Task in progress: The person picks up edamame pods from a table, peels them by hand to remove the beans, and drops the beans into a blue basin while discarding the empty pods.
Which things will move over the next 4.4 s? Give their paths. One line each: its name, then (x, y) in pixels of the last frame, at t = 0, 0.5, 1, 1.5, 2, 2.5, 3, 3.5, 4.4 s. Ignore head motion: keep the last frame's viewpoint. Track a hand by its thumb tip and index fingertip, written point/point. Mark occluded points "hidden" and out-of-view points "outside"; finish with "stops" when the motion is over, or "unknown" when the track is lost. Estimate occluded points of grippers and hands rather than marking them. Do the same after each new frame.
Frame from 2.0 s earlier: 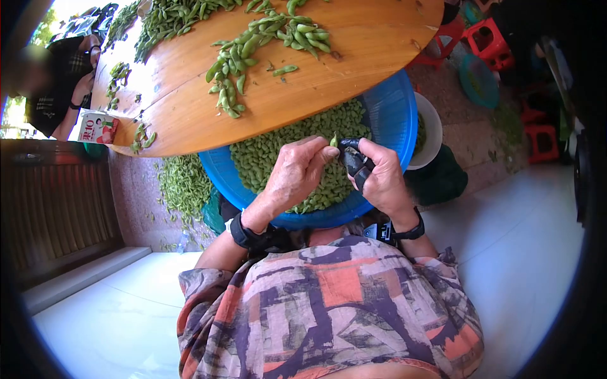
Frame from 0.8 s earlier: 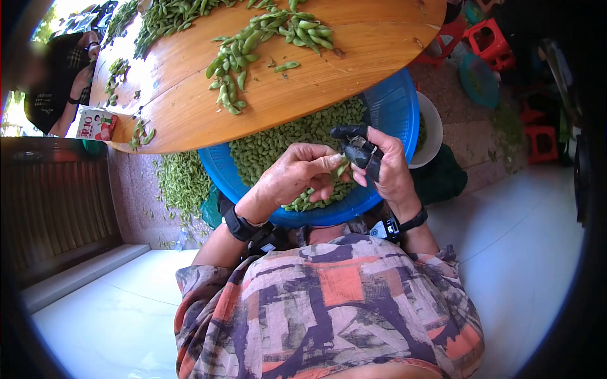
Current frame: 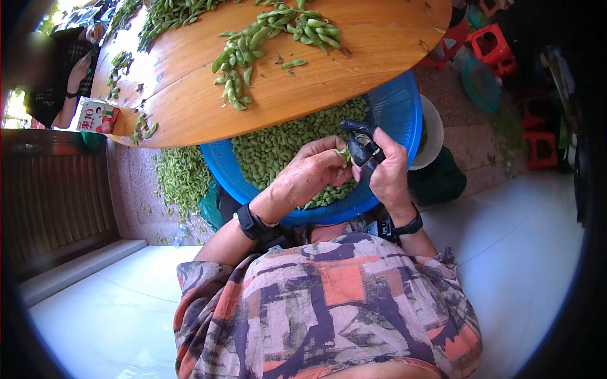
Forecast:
green edamame pod: (345, 153) (362, 144) (413, 131) hidden hidden hidden hidden hidden hidden
green edamame pod: (238, 104) (238, 104) (238, 104) (237, 104) (325, 110) (339, 131) (340, 129) (342, 133) hidden
left hand: (343, 156)/(350, 152) (338, 165)/(349, 162) (322, 167)/(329, 159) (231, 95)/(221, 93) (320, 120)/(311, 115) (334, 142)/(337, 129) (334, 142)/(331, 133) (338, 141)/(322, 125) (333, 150)/(340, 136)
right hand: (356, 149)/(348, 129) (393, 136)/(375, 114) (454, 145)/(432, 128) (439, 120)/(441, 105) (350, 124)/(337, 111) (359, 133)/(348, 131) (366, 138)/(345, 138) (368, 143)/(349, 148) (356, 163)/(350, 155)

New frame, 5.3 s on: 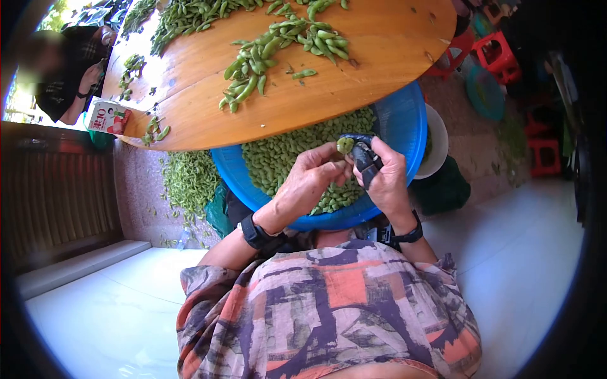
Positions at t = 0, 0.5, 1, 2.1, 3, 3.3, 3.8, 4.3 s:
green edamame pod: (345, 146) (334, 149) (431, 116) hidden hidden hidden hidden hidden
green edamame pod: (247, 89) (247, 89) (247, 89) (345, 151) (338, 163) (334, 156) (337, 149) (340, 142)
left hand: (342, 165)/(354, 157) (335, 150)/(346, 159) (316, 166)/(325, 158) (340, 163)/(330, 151) (337, 171)/(340, 161) (333, 155)/(346, 146) (332, 149)/(345, 142) (345, 148)/(355, 131)
right hand: (357, 157)/(351, 152) (354, 168)/(348, 151) (436, 138)/(435, 128) (363, 156)/(347, 155) (360, 179)/(356, 174) (350, 173)/(350, 161) (347, 174)/(347, 154) (353, 166)/(353, 145)

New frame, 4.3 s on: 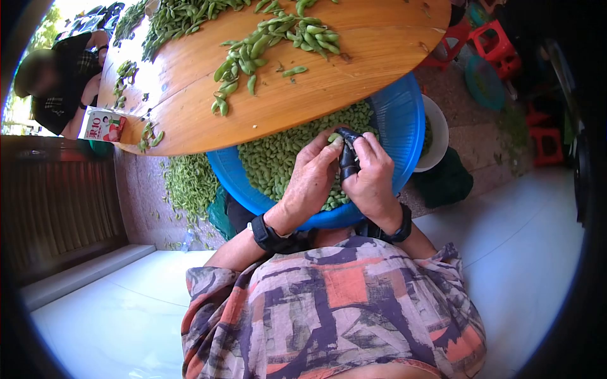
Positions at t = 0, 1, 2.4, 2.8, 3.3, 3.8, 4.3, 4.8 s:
green edamame pod: (223, 107) (223, 107) (221, 105) (277, 120) (341, 145) (331, 155) (362, 148) (395, 140)
left hand: (340, 145)/(350, 127) (326, 146)/(338, 154) (227, 120)/(225, 115) (268, 129)/(262, 123) (333, 153)/(324, 146) (324, 164)/(329, 157) (333, 174)/(334, 142) (205, 106)/(201, 102)
right hand: (350, 163)/(348, 141) (353, 153)/(342, 153) (461, 144)/(463, 116) (383, 146)/(377, 139) (361, 157)/(348, 162) (369, 157)/(361, 130) (358, 148)/(347, 137) (411, 126)/(390, 118)

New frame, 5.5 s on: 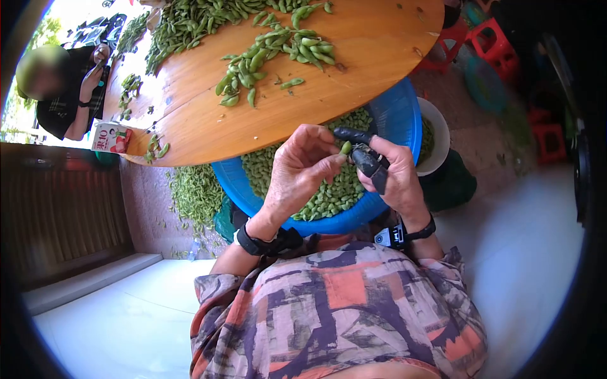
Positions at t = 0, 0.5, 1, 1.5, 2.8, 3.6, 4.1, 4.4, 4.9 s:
green edamame pod: (345, 149) (344, 167) (342, 158) (340, 156) hidden hidden hidden hidden hidden
green edamame pod: (230, 100) (230, 100) (230, 100) (230, 100) (241, 97) (338, 155) (334, 166) (362, 153) (400, 134)
left hand: (342, 159)/(332, 138) (336, 173)/(336, 146) (339, 162)/(336, 163) (333, 157)/(340, 162) (243, 103)/(238, 98) (333, 161)/(335, 159) (331, 169)/(331, 172) (308, 175)/(307, 172) (314, 166)/(310, 175)
right hand: (363, 159)/(348, 154) (365, 162)/(356, 171) (351, 168)/(350, 159) (365, 161)/(349, 161) (441, 136)/(438, 117) (355, 166)/(348, 164) (355, 171)/(347, 160) (384, 150)/(370, 137) (346, 171)/(334, 150)

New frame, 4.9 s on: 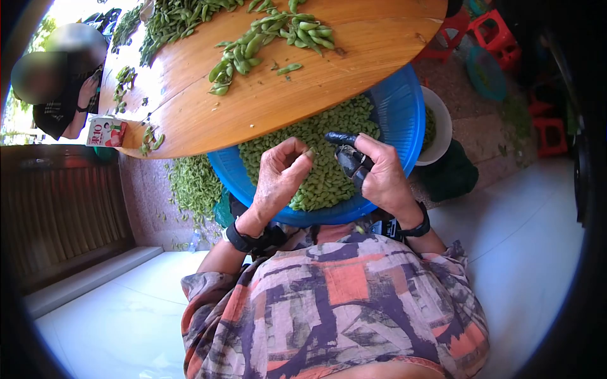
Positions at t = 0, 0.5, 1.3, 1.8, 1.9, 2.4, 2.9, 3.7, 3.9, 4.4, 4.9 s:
green edamame pod: (404, 122) (435, 108) hidden hidden hidden hidden hidden hidden hidden hidden hidden
green edamame pod: (219, 90) (219, 90) (324, 143) (332, 155) (332, 161) hidden hidden hidden hidden hidden hidden
green edamame pod: hidden hidden (214, 81) (214, 81) (214, 81) (214, 81) (214, 81) (212, 79) (264, 115) (333, 140) (340, 142)
left hand: (313, 154)/(309, 164) (222, 113)/(221, 102) (319, 152)/(314, 142) (327, 160)/(317, 146) (325, 163)/(320, 145) (303, 156)/(310, 152) (302, 157)/(307, 147) (208, 89)/(207, 81) (263, 121)/(264, 117) (316, 143)/(317, 147) (327, 149)/(323, 150)
right hand: (347, 160)/(335, 138) (446, 108)/(442, 105) (345, 154)/(329, 146) (353, 161)/(336, 157) (353, 166)/(340, 163) (387, 141)/(380, 127) (345, 155)/(332, 128) (452, 122)/(450, 105) (389, 133)/(371, 140) (354, 152)/(344, 161) (361, 155)/(347, 160)

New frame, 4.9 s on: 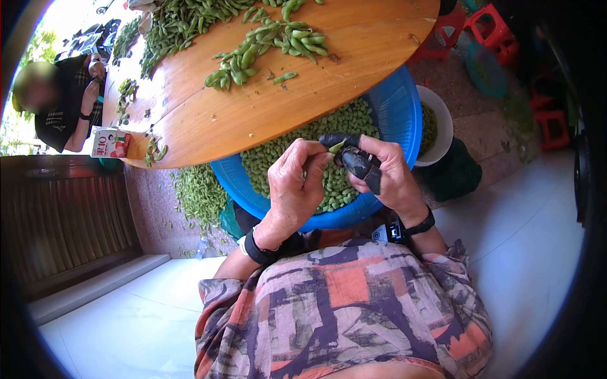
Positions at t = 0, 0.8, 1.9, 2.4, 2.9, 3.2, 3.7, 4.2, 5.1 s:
green edamame pod: (211, 80) (211, 80) (217, 53) (299, 112) (332, 144) (334, 150) (378, 135) (422, 120) hidden
left hand: (324, 155)/(320, 156) (312, 175)/(311, 175) (220, 58)/(220, 53) (293, 118)/(296, 113) (328, 150)/(330, 155) (324, 154)/(324, 159) (315, 161)/(311, 168) (264, 116)/(283, 98) (332, 158)/(328, 155)
right hand: (357, 160)/(343, 164) (369, 155)/(357, 132) (435, 112)/(433, 95) (366, 139)/(357, 118) (349, 158)/(342, 160) (355, 155)/(346, 162) (373, 159)/(360, 142) (448, 118)/(427, 117) (351, 161)/(340, 149)

